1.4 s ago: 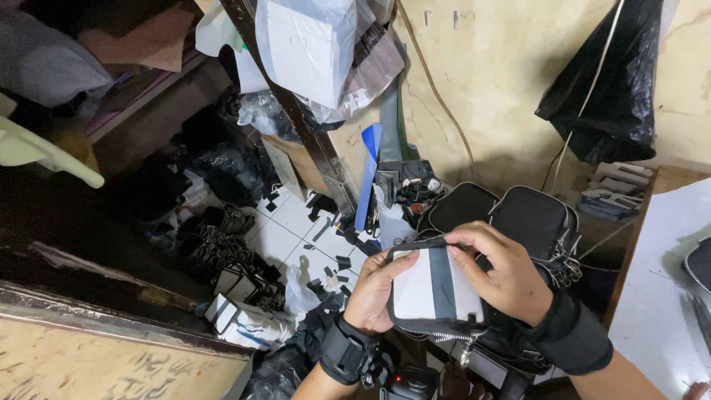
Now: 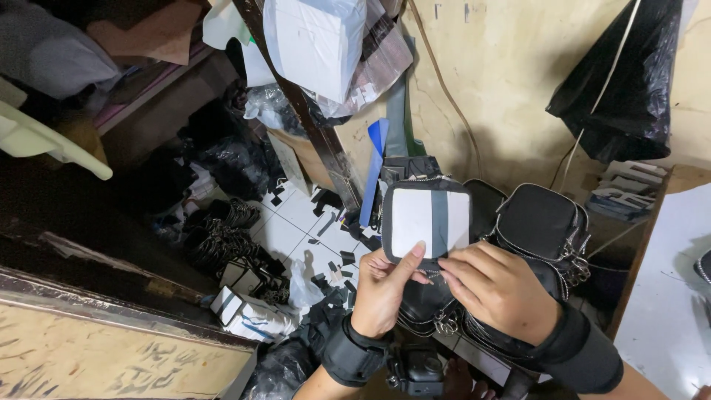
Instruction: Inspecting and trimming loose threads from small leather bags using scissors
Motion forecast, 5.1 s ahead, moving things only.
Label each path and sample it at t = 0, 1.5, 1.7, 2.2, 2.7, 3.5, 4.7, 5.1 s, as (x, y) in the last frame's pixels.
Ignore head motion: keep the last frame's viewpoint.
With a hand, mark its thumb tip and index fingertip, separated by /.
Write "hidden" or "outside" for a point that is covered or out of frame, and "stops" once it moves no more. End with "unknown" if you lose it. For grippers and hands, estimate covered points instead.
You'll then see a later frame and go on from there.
black leather bag panel with white, grey-striped backing: (427, 224) (425, 233) (424, 231) (418, 234) (416, 235) (417, 235) (426, 238) (428, 238)

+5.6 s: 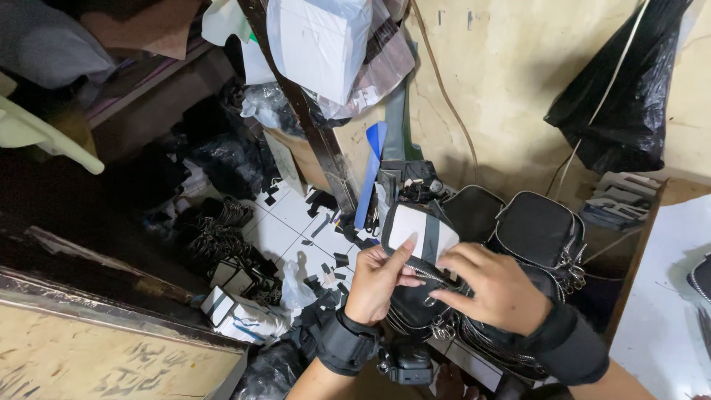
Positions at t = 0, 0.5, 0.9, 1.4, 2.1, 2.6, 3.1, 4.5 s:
black leather bag panel with white, grey-striped backing: (421, 241) (425, 243) (427, 245) (433, 250) (471, 252) (462, 260) (461, 277) (457, 271)
left hand: (412, 240)/(414, 257) (418, 247)/(420, 263) (414, 245)/(418, 261) (422, 251)/(424, 265) (435, 293)/(434, 244) (434, 274)/(438, 245) (433, 283)/(441, 258) (432, 281)/(439, 259)
right hand: (438, 288)/(438, 265) (444, 270)/(441, 264) (467, 252)/(467, 244) (460, 257)/(460, 239) (498, 217)/(493, 218) (446, 261)/(441, 227) (459, 251)/(449, 235) (460, 262)/(451, 245)

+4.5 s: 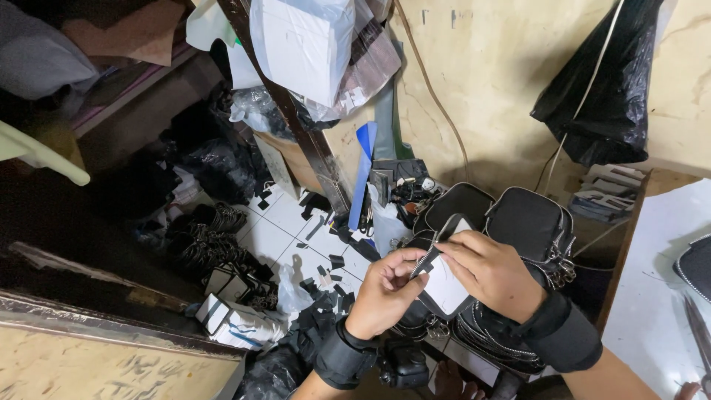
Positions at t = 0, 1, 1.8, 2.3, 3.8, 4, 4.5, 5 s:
black leather bag panel with white, grey-striped backing: (449, 270) (443, 272) (437, 271) stops
right hand: (451, 261)/(441, 244) (443, 269)/(442, 247) (449, 264)/(441, 246) (449, 263)/(444, 249) (447, 270)/(433, 259) (446, 262)/(439, 243) (451, 262)/(446, 250) (452, 260)/(449, 243)

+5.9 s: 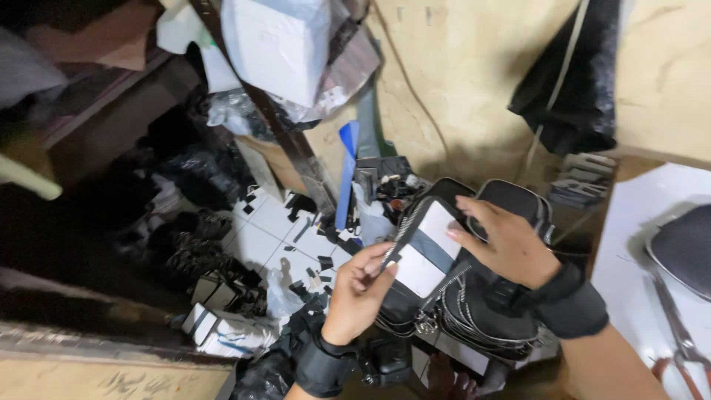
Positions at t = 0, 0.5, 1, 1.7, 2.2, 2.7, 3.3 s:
black leather bag panel with white, grey-striped backing: (427, 249) (463, 189) (433, 160) (437, 199) (443, 203) stops
left hand: (396, 271)/(398, 245) (392, 254)/(397, 238) (393, 185)/(397, 169) (396, 213)/(401, 206) (392, 220)/(392, 219) (390, 225)/(388, 220) (403, 319)/(405, 279)
right hand: (454, 237)/(463, 200) (486, 212)/(491, 204) (492, 211)/(488, 189) (505, 217)/(506, 197) (501, 221)/(501, 198) (492, 222)/(491, 210) (462, 246)/(459, 229)

